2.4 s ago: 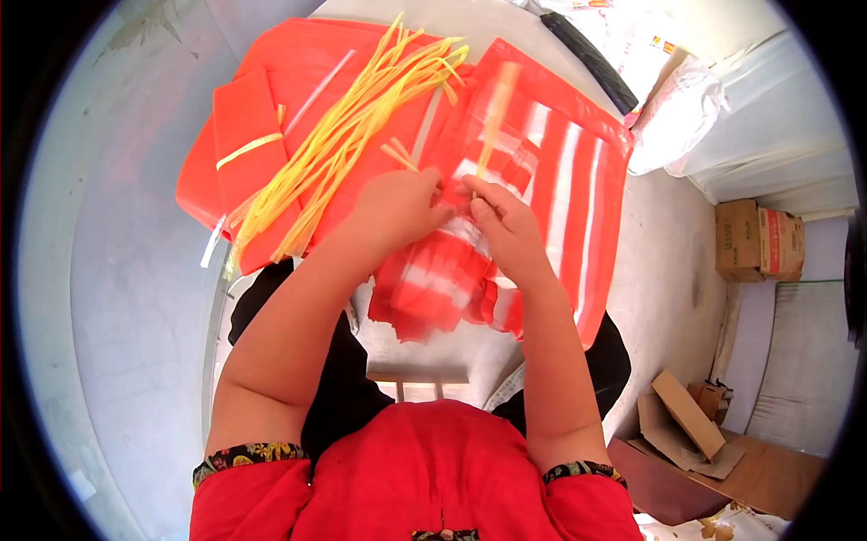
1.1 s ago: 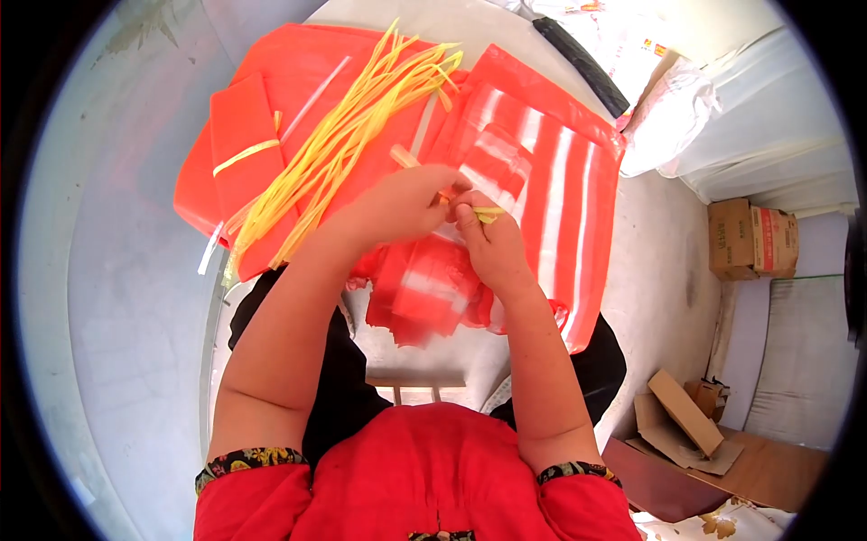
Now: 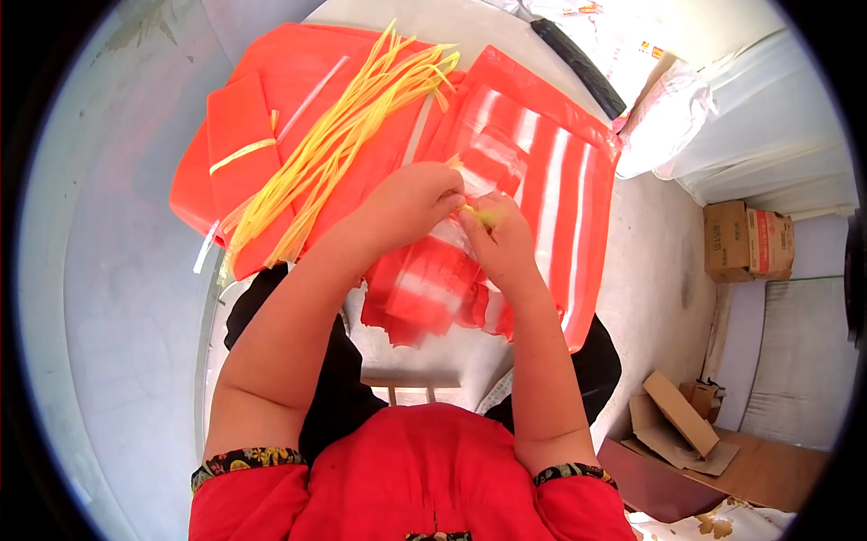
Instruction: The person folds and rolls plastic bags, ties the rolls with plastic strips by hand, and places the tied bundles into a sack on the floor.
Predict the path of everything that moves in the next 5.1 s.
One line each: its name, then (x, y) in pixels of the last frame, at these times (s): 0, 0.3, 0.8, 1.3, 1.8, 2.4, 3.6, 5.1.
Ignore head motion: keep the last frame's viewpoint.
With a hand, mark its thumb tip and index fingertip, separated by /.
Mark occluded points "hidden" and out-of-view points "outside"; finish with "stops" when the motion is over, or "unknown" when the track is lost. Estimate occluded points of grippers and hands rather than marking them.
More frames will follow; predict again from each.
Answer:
yellow plastic tying strip: (469, 208) (465, 205) (468, 215) (460, 212) (461, 212) (487, 218) (473, 208) (467, 218)
left hand: (457, 199)/(450, 198) (448, 197)/(426, 193) (452, 213)/(405, 195) (447, 210)/(404, 190) (471, 216)/(474, 210) (464, 213)/(473, 209) (459, 214)/(449, 214) (446, 186)/(433, 187)
right hand: (464, 218)/(465, 216) (485, 215)/(483, 202) (492, 234)/(493, 232) (477, 208)/(468, 223) (458, 210)/(462, 211) (469, 213)/(466, 213) (473, 217)/(468, 200) (478, 242)/(473, 238)

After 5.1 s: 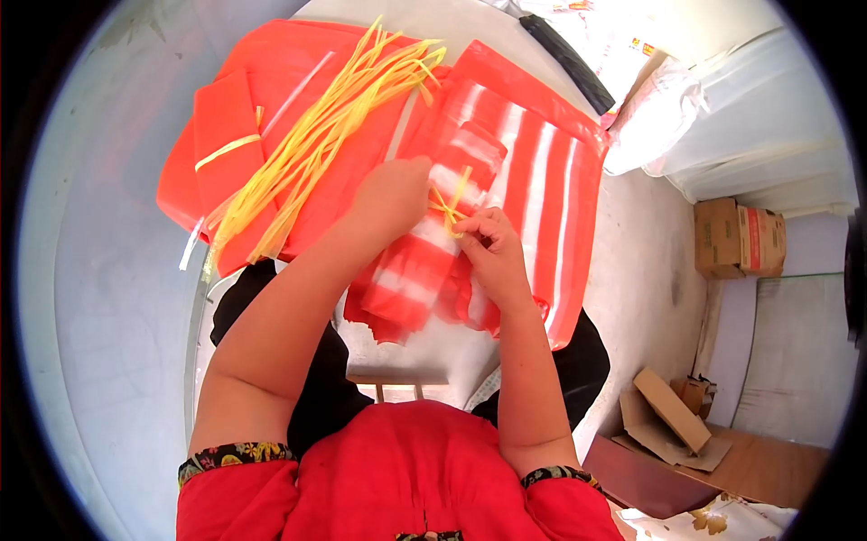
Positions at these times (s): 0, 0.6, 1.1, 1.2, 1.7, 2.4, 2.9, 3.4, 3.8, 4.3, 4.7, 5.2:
folded bundle of red-and-white striped bags: (436, 227) (431, 236) (392, 216) (388, 214) (411, 245) (475, 270) (478, 267) (485, 280) (476, 258) (462, 259) (453, 262) (550, 364)
yellow plastic tying strip: (450, 212) (449, 214) (417, 175) (407, 176) (441, 208) (490, 251) (477, 258) (485, 270) (481, 244) (477, 243) (476, 246) (536, 297)
left hand: (428, 180)/(415, 181) (432, 199)/(420, 193) (418, 183)/(407, 172) (400, 186)/(396, 169) (419, 196)/(431, 193) (468, 232)/(474, 238) (451, 261)/(462, 244) (457, 269)/(462, 250) (417, 240)/(424, 216) (412, 235)/(419, 219) (414, 234)/(424, 217) (478, 332)/(512, 312)
right hand: (460, 236)/(455, 232) (466, 241)/(474, 208) (442, 217)/(442, 177) (440, 215)/(441, 181) (471, 206)/(499, 184) (540, 209)/(562, 195) (564, 213)/(569, 195) (542, 222)/(540, 228) (539, 212)/(553, 198) (493, 233)/(500, 205) (501, 227)/(499, 209) (538, 313)/(544, 274)

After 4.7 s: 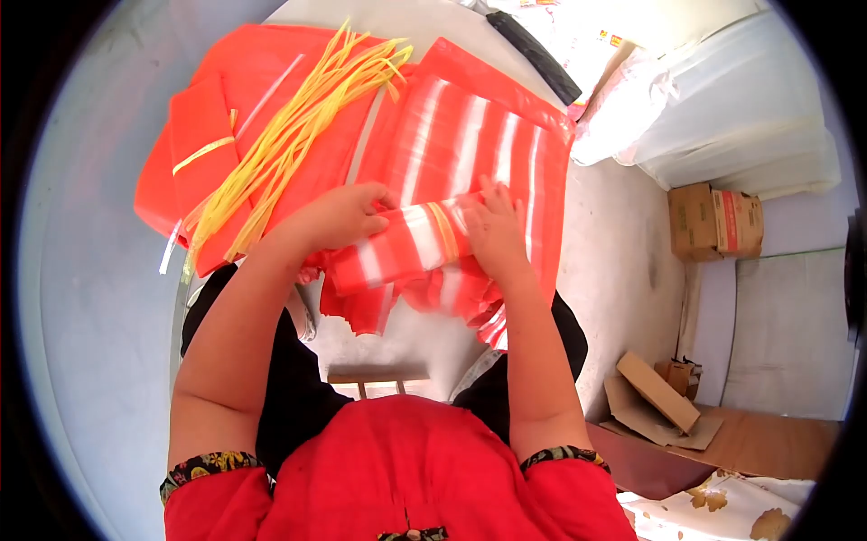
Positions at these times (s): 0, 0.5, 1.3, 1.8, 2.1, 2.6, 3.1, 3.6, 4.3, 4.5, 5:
folded bundle of red-and-white striped bags: (417, 241) (487, 299) (621, 425) (536, 422) (531, 421) (541, 420) (562, 407) stops
yellow plastic tying strip: (443, 231) (502, 273) (624, 420) (528, 422) (525, 421) (536, 424) (549, 427) (564, 430) stops
left hand: (383, 225)/(393, 209) (449, 314)/(482, 294) (444, 217)/(462, 184) stops
right hand: (469, 214)/(466, 198) (509, 294)/(514, 257) (617, 433)/(630, 419) (522, 434)/(535, 425) (521, 436)/(530, 430) (516, 417)/(534, 411) (536, 407)/(558, 400) (571, 309)/(579, 294) (562, 320)/(565, 313) (559, 320)/(560, 310) (550, 312)/(553, 301)

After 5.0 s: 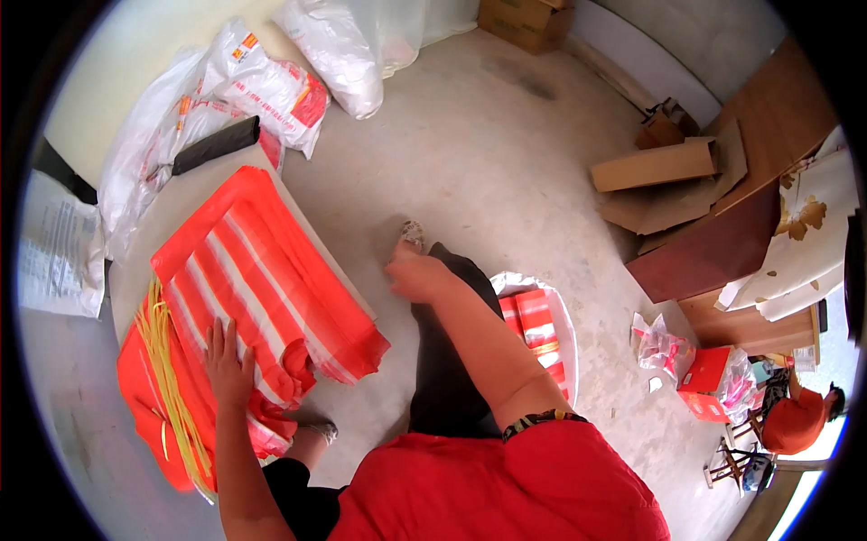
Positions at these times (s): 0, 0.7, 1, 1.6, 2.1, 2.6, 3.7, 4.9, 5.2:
red-and-white striped plastic bags: (248, 295) (248, 295) (248, 295) (248, 295) (248, 295) (253, 309) (248, 316) (246, 323) (243, 326)
left hand: (247, 349)/(229, 321) (241, 353)/(218, 322) (229, 367)/(206, 347) (232, 378)/(213, 348) (251, 391)/(255, 373) (248, 383)/(244, 367) (183, 385)/(190, 373) (223, 425)/(211, 397) (223, 430)/(220, 407)
right hand: (395, 287)/(393, 274) (348, 272)/(345, 249) (313, 324)/(293, 296) (286, 375)/(269, 374) (289, 370)/(278, 371) (271, 361)/(267, 347) (247, 338)/(250, 344) (253, 395)/(256, 394) (241, 416)/(220, 411)

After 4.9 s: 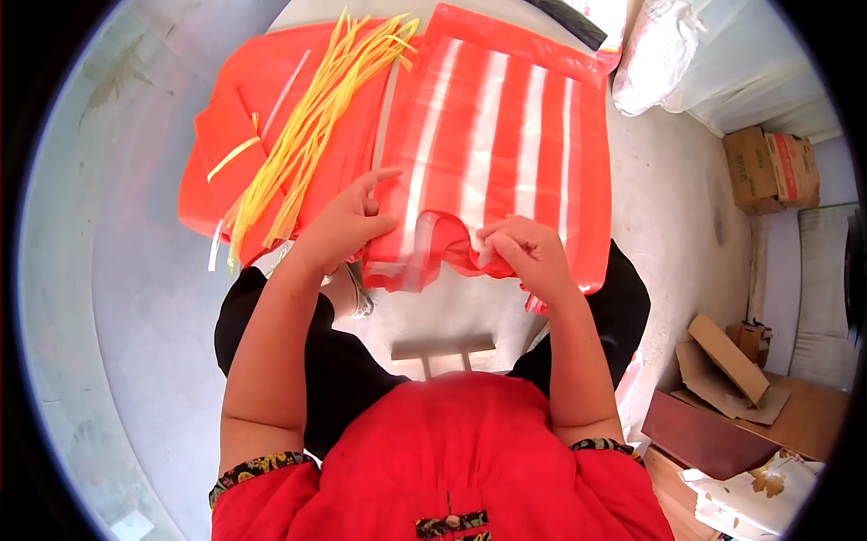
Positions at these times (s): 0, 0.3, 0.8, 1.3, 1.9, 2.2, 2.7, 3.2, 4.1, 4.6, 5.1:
red-and-white striped plastic bags: (481, 156) (481, 156) (481, 153) (484, 148) (489, 148) (489, 149) (490, 152) (496, 155) (493, 151) (491, 141) (492, 139)
left hand: (389, 221)/(397, 179) (394, 229)/(408, 201) (392, 180)/(400, 191) (415, 188)/(395, 180) (469, 220)/(495, 212) (459, 227)/(493, 218) (477, 225)/(491, 210) (481, 197)/(487, 203) (463, 235)/(497, 226) stops
right hand: (495, 239)/(488, 239) (444, 241)/(434, 213) (417, 261)/(413, 245) (501, 204)/(501, 187) (508, 210)/(505, 194) (526, 249)/(515, 226) (523, 221)/(514, 209) (614, 223)/(606, 208) (599, 237)/(571, 232) (533, 210)/(527, 195) (508, 203)/(496, 186)

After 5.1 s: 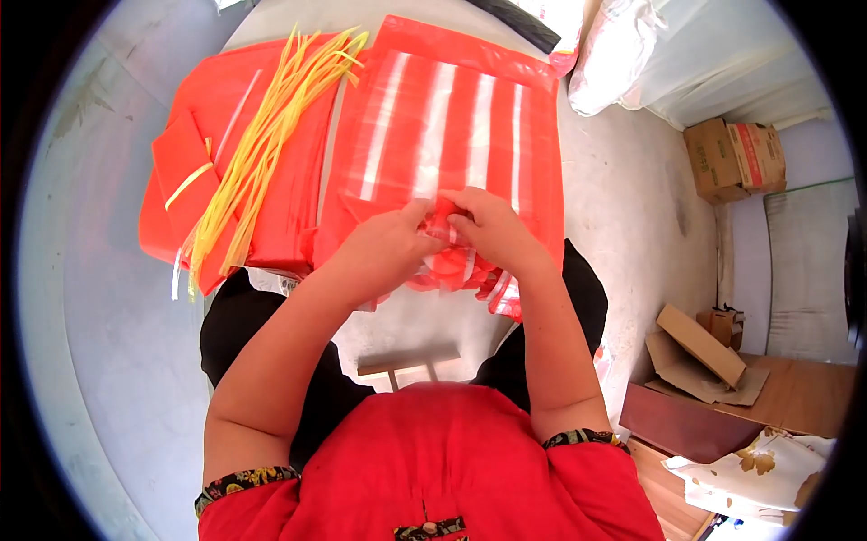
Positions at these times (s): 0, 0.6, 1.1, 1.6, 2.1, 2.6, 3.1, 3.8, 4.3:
left hand: (414, 258)/(443, 245) (429, 246)/(436, 233) (437, 223)/(429, 215) (434, 211)/(433, 200) (411, 229)/(430, 214) (388, 221)/(392, 207) (360, 203)/(355, 185) (357, 199)/(352, 189) (348, 228)/(357, 195)
right hand: (455, 217)/(443, 201) (448, 221)/(442, 187) (481, 221)/(477, 206) (454, 255)/(448, 231) (467, 242)/(453, 217) (475, 233)/(469, 223) (470, 191)/(479, 199) (482, 232)/(476, 212) (513, 234)/(486, 204)

